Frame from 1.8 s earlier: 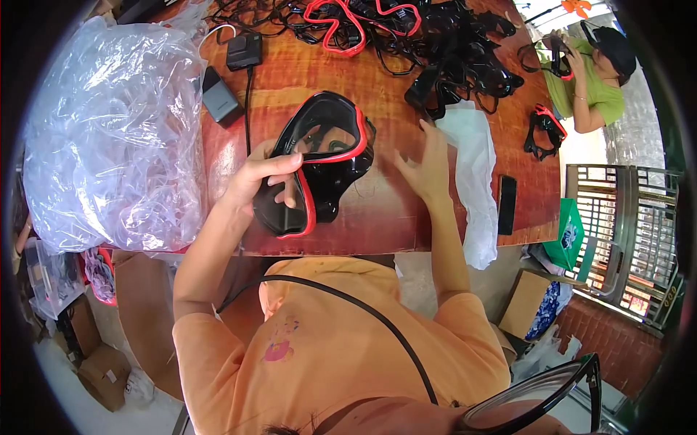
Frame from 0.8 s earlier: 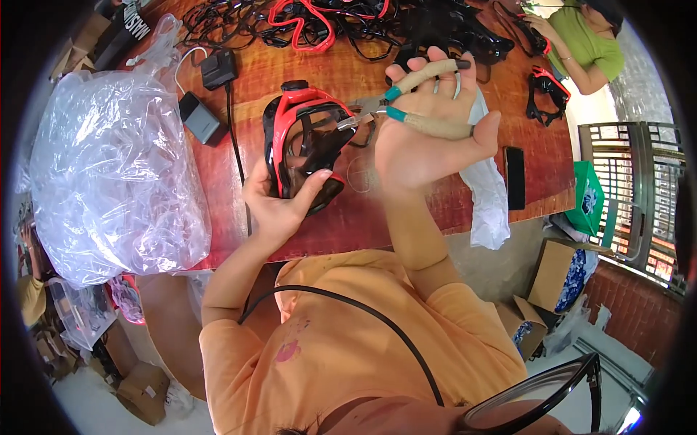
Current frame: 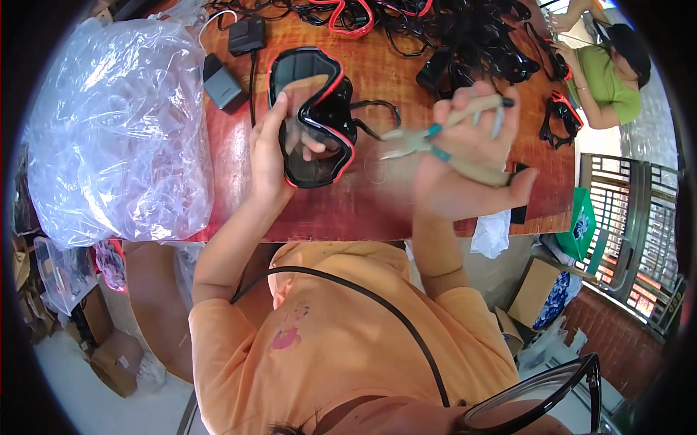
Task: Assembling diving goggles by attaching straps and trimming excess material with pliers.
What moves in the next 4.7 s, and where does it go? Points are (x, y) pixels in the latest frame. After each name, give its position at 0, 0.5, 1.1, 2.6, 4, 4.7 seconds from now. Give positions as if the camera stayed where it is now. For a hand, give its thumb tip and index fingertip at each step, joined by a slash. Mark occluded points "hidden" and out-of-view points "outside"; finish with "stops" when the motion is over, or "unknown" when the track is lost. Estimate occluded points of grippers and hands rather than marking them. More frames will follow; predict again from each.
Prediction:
red and black diving goggles: (313, 117) (314, 104) (327, 115) (557, 158) stops
pliers with beige and teal handles: (436, 141) (423, 135) (431, 147) (432, 163) stops
long white paper strip: (490, 226) (490, 226) (490, 226) (490, 226) (521, 138) (520, 100)
black goggle skirt with strap: hidden hidden hidden hidden (319, 97) (330, 116)
left hand: (281, 94)/(298, 120) (253, 95)/(300, 93) (283, 96)/(314, 102) (320, 116)/(322, 104) (353, 98)/(354, 90) (300, 102)/(311, 85)
right hand: (541, 176)/(519, 92) (510, 168)/(496, 108) (402, 126)/(443, 95) (574, 189)/(570, 197) (512, 108)/(523, 102) (407, 53)/(411, 48)

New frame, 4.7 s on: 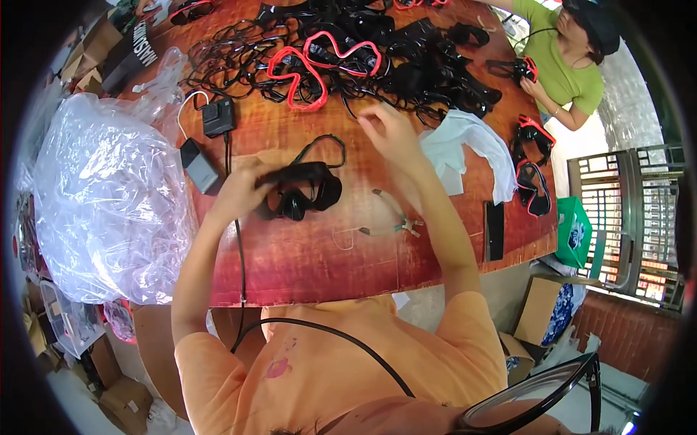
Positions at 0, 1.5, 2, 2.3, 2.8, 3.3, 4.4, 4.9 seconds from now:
black goggle skirt with strap: (300, 190) (283, 196) (296, 195) (298, 201) (308, 199) (306, 194) (314, 206) (319, 213)
red goggle frame: (297, 78) (290, 195) (301, 197) (300, 199) (310, 194) (309, 189) (316, 206) (318, 212)
left hand: (272, 181)/(280, 163) (251, 209)/(246, 191) (264, 190)/(256, 176) (269, 186)/(264, 170) (277, 183)/(272, 169) (284, 195)/(283, 172) (280, 199)/(280, 191) (290, 240)/(292, 223)
right hand: (362, 120)/(365, 114) (322, 174)/(318, 163) (333, 191)/(336, 175) (335, 199)/(328, 182) (341, 187)/(329, 156) (347, 177)/(341, 165) (349, 195)/(349, 184) (351, 237)/(347, 220)

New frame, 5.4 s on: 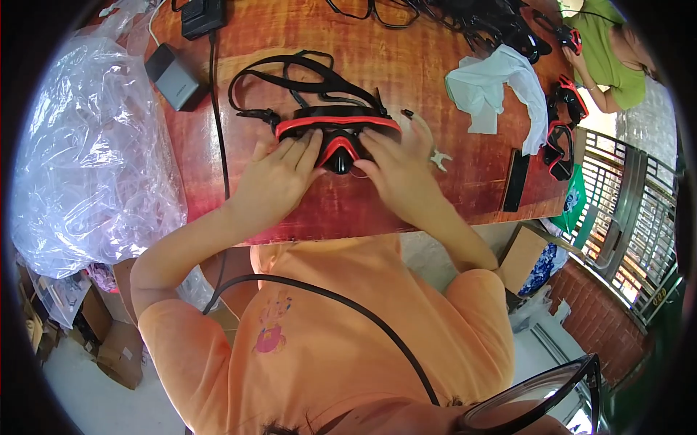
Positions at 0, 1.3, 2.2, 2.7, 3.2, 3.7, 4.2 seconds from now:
long white paper strip: (526, 84) (526, 84) (526, 84) (526, 84) (526, 84) (540, 150) (532, 79)
black goggle skirt with strap: (338, 136) (335, 118) (337, 125) stops
red goggle frame: (338, 133) (337, 117) (338, 124) stops
pale blue stack of lenses: hidden hidden hidden outside outside hidden (499, 46)
left hand: (318, 174)/(318, 137) (282, 111)/(285, 95) (276, 77)/(280, 65) outside outside unknown
right hand: (360, 164)/(367, 134) (478, 44)/(489, 38) (417, 91)/(417, 79) (487, 144)/(489, 140) (533, 138)/(540, 133) (496, 142)/(506, 126) (517, 63)/(532, 67)

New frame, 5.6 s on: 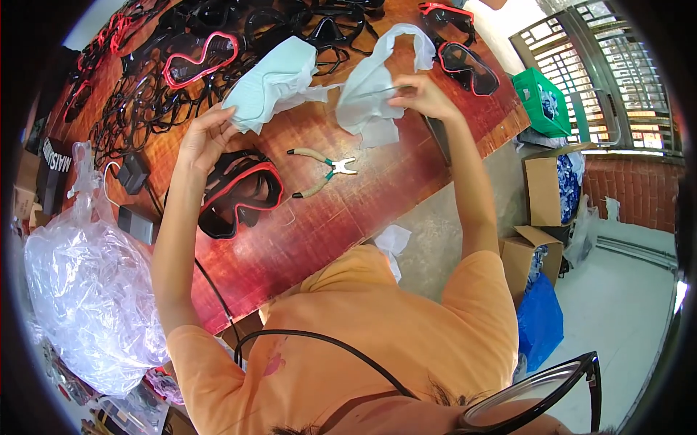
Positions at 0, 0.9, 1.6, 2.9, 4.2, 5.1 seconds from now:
pale blue stack of lenses: (272, 84) (362, 105) (366, 99) stops
clear goggle lens: hidden hidden (252, 178) (241, 202) stops
left hand: (226, 107)/(233, 100) (332, 97)/(335, 91) (215, 161)/(228, 158) (209, 218)/(204, 206) (220, 204)/(210, 199) (215, 208)/(210, 202)
right hand: (391, 104)/(386, 91) (522, 291)/(525, 285) (291, 156)/(284, 135) (272, 181)/(268, 163) (261, 177)/(256, 159) (280, 193)/(285, 180)

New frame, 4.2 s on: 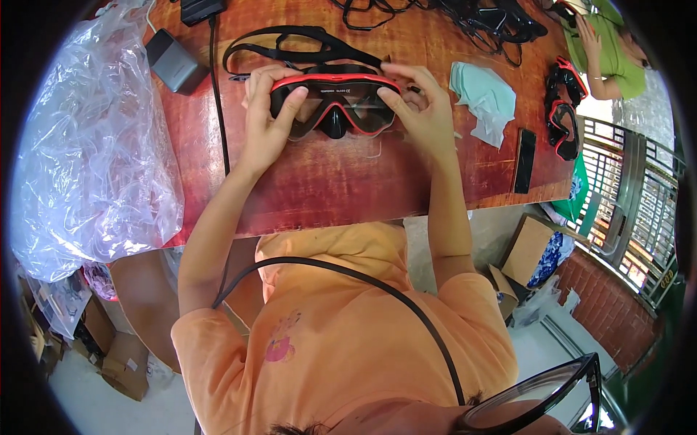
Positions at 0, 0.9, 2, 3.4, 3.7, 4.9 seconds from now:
black goggle skirt with strap: (335, 102) (333, 99) (334, 102) (330, 85) (365, 93) (320, 96)
red goggle frame: (335, 96) (332, 92) (333, 94) (330, 80) (365, 82) (323, 91)
clear goggle lens: (338, 105) (333, 100) (334, 101) (335, 80) (381, 76) (332, 90)
left hand: (306, 89)/(295, 77) (298, 90)/(292, 80) (300, 90)/(292, 81) (338, 71)/(312, 46) (373, 63)/(336, 66) (318, 94)/(283, 82)
right hand: (381, 92)/(387, 72) (382, 121)/(393, 112) (384, 107)/(404, 87) (391, 80)/(421, 66) (394, 122)/(384, 68) (389, 87)/(386, 74)

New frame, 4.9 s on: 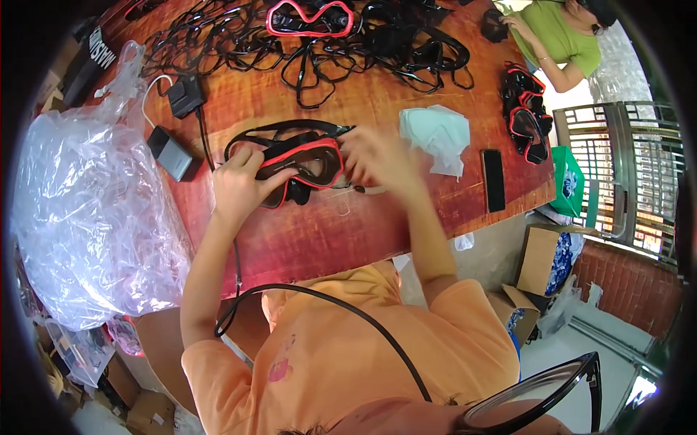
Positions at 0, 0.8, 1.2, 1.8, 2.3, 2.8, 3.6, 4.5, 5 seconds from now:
pliers with beige and teal handles: (397, 179) (397, 179) (397, 179) (397, 179) (397, 179) (397, 179) hidden (273, 192) hidden
black goggle skirt with strap: (296, 169) (304, 176) (295, 182) (295, 181) (299, 184) (292, 184) (290, 193) (271, 204) (287, 184)
red goggle frame: (298, 163) (304, 173) (291, 172) (291, 172) (296, 174) (285, 173) (287, 183) (264, 198) (285, 171)
clear goggle lens: (300, 165) (305, 176) (291, 180) (292, 180) (297, 184) (292, 183) (292, 194) (290, 186) (288, 182)
left hand: (289, 171)/(260, 165) (269, 181)/(265, 163) (282, 180)/(269, 159) (281, 182)/(271, 160) (288, 188)/(277, 169) (280, 181)/(271, 161) (246, 191)/(242, 173) (271, 199)/(254, 193) (242, 179)/(238, 166)
right hand: (345, 153)/(343, 141) (276, 222)/(277, 214) (308, 175)/(308, 161) (313, 177)/(314, 164) (315, 178)/(309, 164) (308, 173)/(304, 159) (366, 179)/(375, 141) (337, 229)/(293, 113) (331, 172)/(343, 141)

